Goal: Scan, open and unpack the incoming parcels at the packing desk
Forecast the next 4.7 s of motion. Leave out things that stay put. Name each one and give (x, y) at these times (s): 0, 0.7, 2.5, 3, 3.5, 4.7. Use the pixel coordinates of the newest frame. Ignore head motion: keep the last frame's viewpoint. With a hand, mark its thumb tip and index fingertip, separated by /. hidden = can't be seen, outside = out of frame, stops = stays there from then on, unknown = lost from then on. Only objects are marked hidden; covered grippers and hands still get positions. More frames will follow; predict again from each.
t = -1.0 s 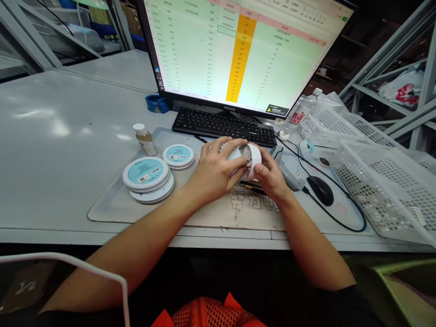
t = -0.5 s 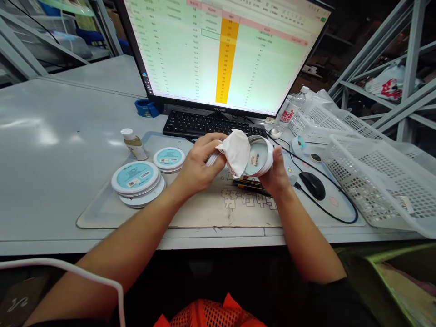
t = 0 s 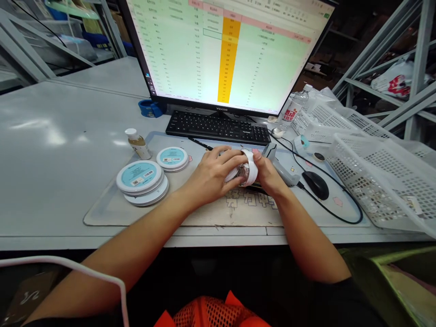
round white tin with blue label: (246, 168) (225, 166) hidden (187, 155) (170, 153) (170, 153)
round white tin with blue label: (140, 177) (140, 177) (140, 177) (148, 177) (245, 149) (253, 152)
left hand: (243, 177)/(248, 162) (210, 138)/(231, 136) (237, 201)/(234, 156) (160, 192)/(132, 157) (252, 173)/(266, 147) (227, 147)/(225, 150)
right hand: (254, 150)/(239, 160) (220, 188)/(226, 145) (212, 156)/(213, 142) (169, 156)/(174, 150) (253, 150)/(231, 141) (273, 137)/(243, 143)

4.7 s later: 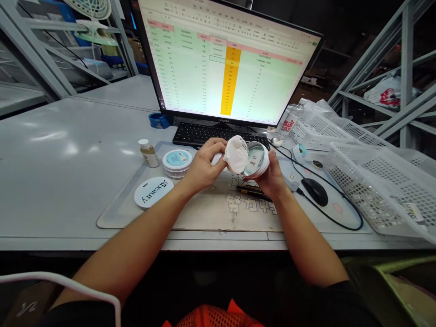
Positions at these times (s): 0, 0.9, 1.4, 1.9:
round white tin with blue label: (253, 160) (227, 171) (229, 170) (220, 161)
left hand: (229, 155)/(227, 158) (220, 142)/(234, 148) (226, 149)/(237, 150) (235, 178)/(229, 148)
right hand: (270, 147)/(244, 151) (222, 189)/(226, 154) (224, 181)/(226, 157) unknown

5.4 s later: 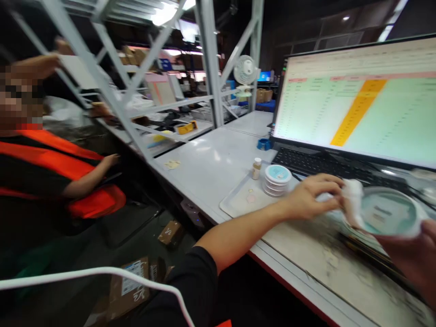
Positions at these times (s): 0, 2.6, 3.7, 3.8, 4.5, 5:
round white tin with Beauty lettering: (385, 212) (280, 167) stops
small bottle with white cap: (256, 168) hidden (267, 142) (298, 155) (357, 239) (306, 211)
grey barcode scanner: (431, 245) (431, 245) (431, 245) (423, 238) outside (418, 226)
left hand: (339, 200)/(335, 201) (284, 153)/(277, 141) (262, 144)/(252, 134) (287, 155)/(274, 140) (331, 243)/(348, 262) (311, 217)/(318, 209)

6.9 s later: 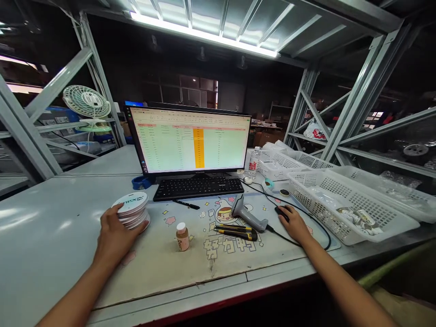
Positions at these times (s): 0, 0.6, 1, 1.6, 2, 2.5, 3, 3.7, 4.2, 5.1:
small bottle with white cap: (183, 237) (182, 231) (151, 222) (154, 219) (152, 223) stops
left hand: (146, 219)/(123, 205) (189, 233)/(188, 220) (160, 219)/(155, 214) (163, 217)/(157, 204) (200, 216)/(202, 212) (230, 193)/(229, 187) (235, 189)/(230, 184) (235, 190)/(231, 186) (235, 189)/(231, 185) (185, 188)/(174, 187)

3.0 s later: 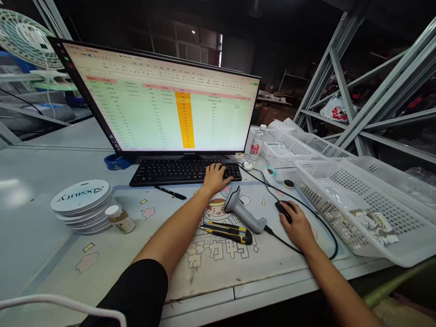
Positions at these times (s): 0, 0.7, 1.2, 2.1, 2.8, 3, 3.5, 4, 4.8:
left hand: (231, 177)/(226, 170) (230, 178)/(226, 172) (231, 177)/(227, 172) (170, 172)/(158, 170) stops

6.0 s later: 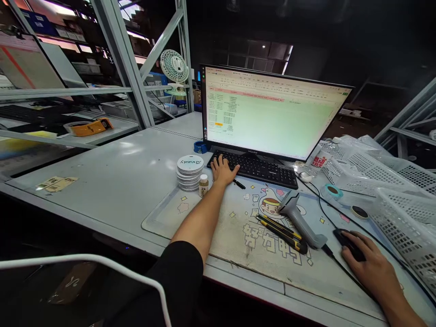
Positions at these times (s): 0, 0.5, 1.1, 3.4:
left hand: (237, 165)/(228, 163) (237, 164)/(228, 162) (238, 165)/(229, 162) (258, 251)/(252, 241)

